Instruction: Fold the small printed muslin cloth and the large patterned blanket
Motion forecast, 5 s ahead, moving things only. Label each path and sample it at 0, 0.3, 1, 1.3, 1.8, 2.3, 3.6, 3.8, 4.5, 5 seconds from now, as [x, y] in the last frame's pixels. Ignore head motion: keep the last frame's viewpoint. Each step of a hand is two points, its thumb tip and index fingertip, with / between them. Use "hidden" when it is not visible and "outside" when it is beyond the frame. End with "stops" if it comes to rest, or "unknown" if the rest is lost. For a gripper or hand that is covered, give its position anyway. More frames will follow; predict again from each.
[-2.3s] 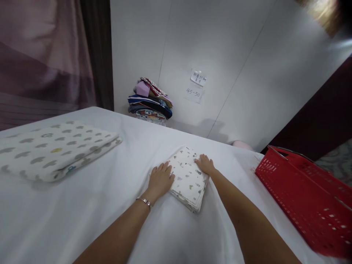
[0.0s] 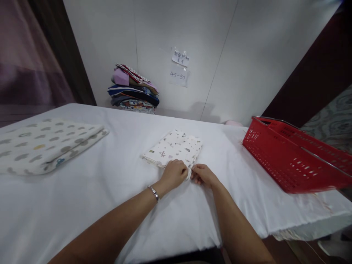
left hand: [187, 170]/[186, 174] [189, 173]/[186, 173] [187, 169]/[183, 177] [187, 168]/[185, 176] [188, 171]/[186, 177] [188, 174]/[185, 178] [189, 178]/[187, 178] [187, 178]/[187, 179] [190, 181]/[187, 181] [190, 179]/[187, 182]
right hand: [191, 168]/[192, 172] [191, 168]/[192, 172] [190, 168]/[193, 173] [190, 169]/[192, 172] [190, 169]/[192, 172] [191, 168]/[192, 172] [191, 164]/[192, 172] [189, 166]/[192, 172] [182, 161]/[182, 153] [189, 143]/[193, 138]

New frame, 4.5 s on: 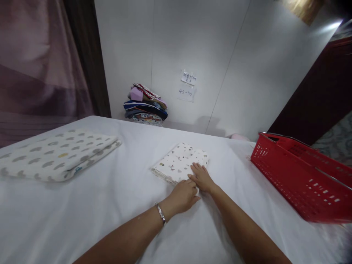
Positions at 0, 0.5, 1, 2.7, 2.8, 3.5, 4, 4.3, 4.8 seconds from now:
small printed muslin cloth: [181, 164] [180, 165] [180, 167] [182, 166] [184, 168] [187, 170] [185, 174] stops
left hand: [198, 197]/[195, 197] [198, 194]/[195, 198] [198, 195]/[195, 198] [197, 205]/[196, 205] [172, 175]/[174, 174] [165, 174]/[160, 175] [179, 178]/[177, 167] [182, 169]/[179, 161] [181, 156]/[177, 149]
right hand: [189, 175]/[189, 166] [196, 156]/[200, 151] [193, 155]/[198, 150] [188, 181]/[187, 171] [196, 186]/[195, 175] [208, 180]/[206, 175] [190, 185]/[192, 171] [188, 188]/[190, 176] [189, 187]/[191, 176]

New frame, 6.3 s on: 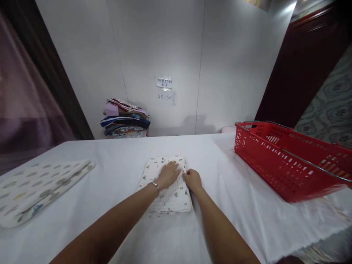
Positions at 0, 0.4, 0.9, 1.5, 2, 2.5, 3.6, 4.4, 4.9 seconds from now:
small printed muslin cloth: [166, 183] [165, 183] [165, 183] [165, 184] [166, 183] [167, 183] [162, 185] [159, 187] [160, 187]
left hand: [180, 171]/[179, 166] [179, 172]/[179, 165] [179, 172]/[179, 165] [179, 172]/[180, 166] [179, 173]/[180, 166] [177, 169]/[177, 166] [147, 186]/[146, 180] [146, 208]/[152, 204] [145, 213]/[153, 214]
right hand: [185, 174]/[185, 176] [183, 170]/[184, 174] [183, 164]/[183, 167] [183, 161]/[184, 163] [182, 160]/[184, 160] [184, 173]/[189, 169] [183, 199]/[181, 194] [173, 209]/[170, 208] [173, 215]/[169, 212]

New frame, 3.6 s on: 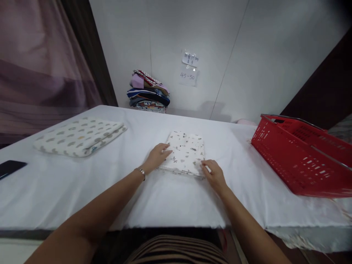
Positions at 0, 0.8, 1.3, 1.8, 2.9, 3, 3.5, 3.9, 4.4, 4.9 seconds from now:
left hand: [172, 151]/[170, 147] [172, 166]/[176, 164] [171, 169]/[176, 171] [173, 168]/[177, 169] [173, 172]/[177, 171] [174, 172]/[176, 171] [175, 172]/[176, 171] [175, 169]/[175, 170] [175, 168]/[174, 171] [172, 170]/[176, 172]
right hand: [203, 166]/[200, 163] [193, 172]/[190, 170] [192, 176]/[189, 173] [195, 173]/[189, 170] [192, 176]/[189, 173] [192, 175]/[189, 173] [195, 173]/[191, 171] [195, 173]/[191, 172] [193, 174]/[190, 168] [196, 174]/[189, 173]

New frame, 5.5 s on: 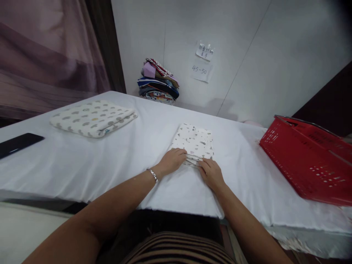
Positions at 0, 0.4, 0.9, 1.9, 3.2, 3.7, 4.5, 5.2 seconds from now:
left hand: [185, 159]/[186, 160] [186, 158]/[185, 160] [184, 160]/[187, 163] [189, 161]/[189, 163] [185, 161]/[186, 162] [182, 161]/[184, 164] [186, 163]/[193, 161] [186, 165]/[187, 164]
right hand: [200, 166]/[198, 164] [202, 164]/[199, 158] [203, 162]/[199, 159] [202, 163]/[199, 160] [202, 166]/[199, 162] [202, 168]/[198, 163] [200, 169]/[196, 161] [195, 172]/[188, 162]

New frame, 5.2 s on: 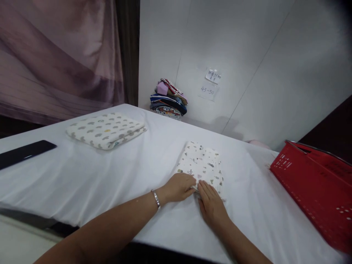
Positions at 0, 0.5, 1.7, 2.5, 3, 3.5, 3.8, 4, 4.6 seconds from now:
small printed muslin cloth: [200, 168] [200, 167] [202, 172] [217, 170] [218, 167] stops
left hand: [194, 188]/[196, 187] [192, 182]/[195, 176] [193, 190]/[198, 179] [183, 175]/[190, 170] [185, 177]/[185, 179] [184, 177]/[184, 180] [184, 177]/[185, 179] [185, 177]/[186, 179] [186, 176]/[190, 176]
right hand: [203, 198]/[197, 185] [195, 173]/[194, 162] [200, 151]/[203, 146] [230, 161]/[237, 165] [199, 162]/[199, 153] [192, 156]/[195, 149] [189, 155]/[193, 147] [189, 156]/[193, 147] [188, 169]/[190, 158]

